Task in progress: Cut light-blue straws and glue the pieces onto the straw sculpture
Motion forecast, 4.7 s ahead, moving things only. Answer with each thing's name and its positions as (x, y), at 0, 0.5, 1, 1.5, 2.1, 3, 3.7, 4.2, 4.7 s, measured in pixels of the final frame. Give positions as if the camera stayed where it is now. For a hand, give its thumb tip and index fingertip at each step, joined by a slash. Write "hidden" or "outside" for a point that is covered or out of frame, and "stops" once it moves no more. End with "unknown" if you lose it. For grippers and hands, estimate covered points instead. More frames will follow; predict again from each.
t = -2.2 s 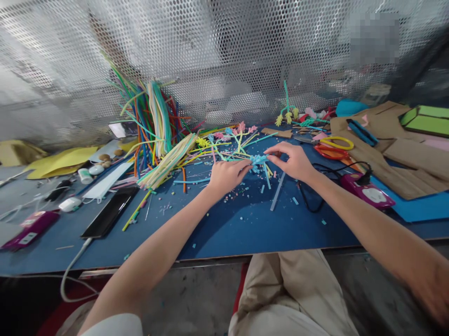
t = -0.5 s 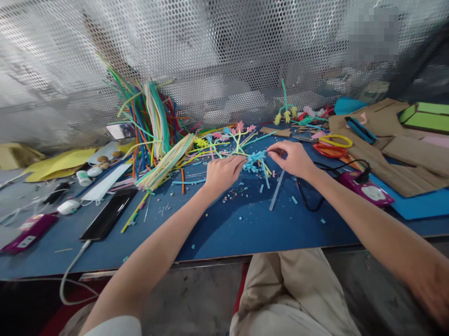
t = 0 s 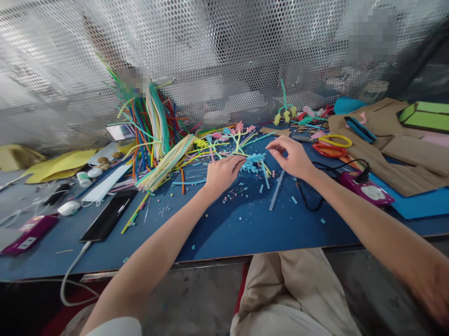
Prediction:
left hand: (243, 163)/(244, 160) (245, 165)/(248, 162) (246, 166)/(250, 164) (245, 165)/(248, 161) (245, 166)/(249, 162) (247, 168)/(251, 167) (249, 173)/(250, 169) (249, 176)/(251, 173) (246, 172)/(249, 169)
right hand: (272, 152)/(268, 150) (266, 160)/(265, 160) (266, 159)/(267, 162) (268, 158)/(266, 157) (267, 159)/(267, 161) (266, 162)/(266, 165) (262, 169)/(260, 171) (262, 171)/(260, 176) (264, 164)/(260, 168)

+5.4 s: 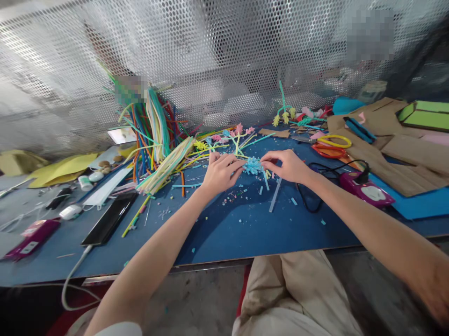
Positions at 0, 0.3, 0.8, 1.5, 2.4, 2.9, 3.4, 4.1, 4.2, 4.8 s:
left hand: (242, 169)/(245, 165) (242, 169)/(246, 165) (243, 171)/(247, 167) (244, 171)/(248, 166) (242, 168)/(246, 163) (244, 170)/(250, 164) (244, 169)/(249, 163) (249, 172)/(252, 168) stops

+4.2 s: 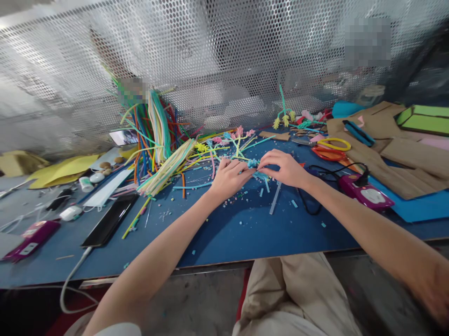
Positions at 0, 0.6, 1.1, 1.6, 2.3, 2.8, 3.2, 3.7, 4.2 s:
light-blue branching straw sculpture: (255, 168) (255, 168) (255, 172) (251, 179) stops
left hand: (250, 175)/(254, 172) (249, 175)/(253, 170) (245, 172)/(253, 168) (247, 171)/(248, 168) (246, 171)/(246, 170) (245, 171)/(243, 171) (243, 178)/(244, 178) (244, 183)/(245, 183) (243, 183)/(243, 183)
right hand: (261, 171)/(259, 172) (265, 164)/(261, 163) (268, 159)/(266, 144) (264, 170)/(258, 143) (267, 170)/(254, 146) (261, 171)/(253, 169) (256, 183)/(250, 182) (257, 181)/(254, 183) (257, 184)/(254, 184)

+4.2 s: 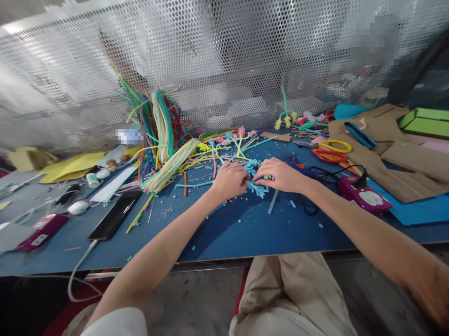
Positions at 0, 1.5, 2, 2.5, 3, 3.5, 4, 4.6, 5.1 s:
light-blue branching straw sculpture: (254, 178) (256, 173) (256, 172) (255, 170) stops
left hand: (244, 182)/(243, 182) (249, 179)/(253, 177) (250, 181)/(253, 179) (248, 175)/(250, 174) (249, 176)/(252, 172) (248, 176)/(255, 175) (248, 170)/(248, 167) (250, 173)/(251, 170) (248, 173)/(255, 171)
right hand: (257, 184)/(254, 183) (260, 177)/(259, 179) (261, 175)/(259, 179) (260, 173)/(259, 171) (259, 173)/(261, 174) (259, 172)/(259, 173) (262, 166)/(262, 159) (260, 166)/(261, 168) (260, 167)/(260, 170)

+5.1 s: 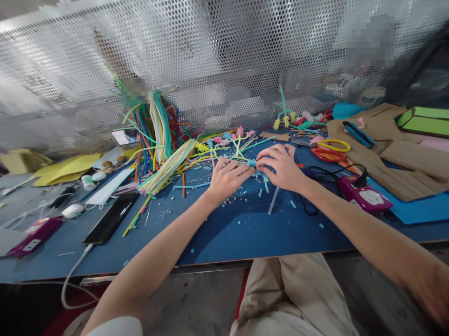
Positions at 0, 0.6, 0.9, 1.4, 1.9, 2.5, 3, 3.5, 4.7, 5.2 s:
right hand: (260, 167)/(259, 171) (259, 170)/(259, 170) (258, 170)/(259, 171) (259, 171)/(258, 174) (265, 161)/(262, 162) (262, 165)/(262, 168) (260, 167)/(262, 166) (261, 167)/(262, 170) (259, 178)/(249, 166) (260, 177)/(251, 172)

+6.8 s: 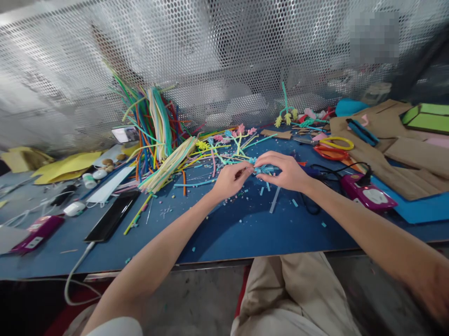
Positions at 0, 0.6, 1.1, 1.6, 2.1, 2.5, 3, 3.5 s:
left hand: (253, 170)/(253, 174) (252, 171)/(253, 172) (253, 174)/(255, 170) (253, 175)/(253, 171) (255, 180)/(255, 175) (256, 181)/(255, 175) (254, 177)/(255, 172) (254, 176)/(256, 171)
right hand: (260, 176)/(255, 168) (260, 174)/(255, 168) (259, 175)/(252, 162) (259, 176)/(252, 165) (263, 174)/(257, 174) (262, 173)/(262, 175) (263, 168)/(260, 170) (264, 167)/(260, 167)

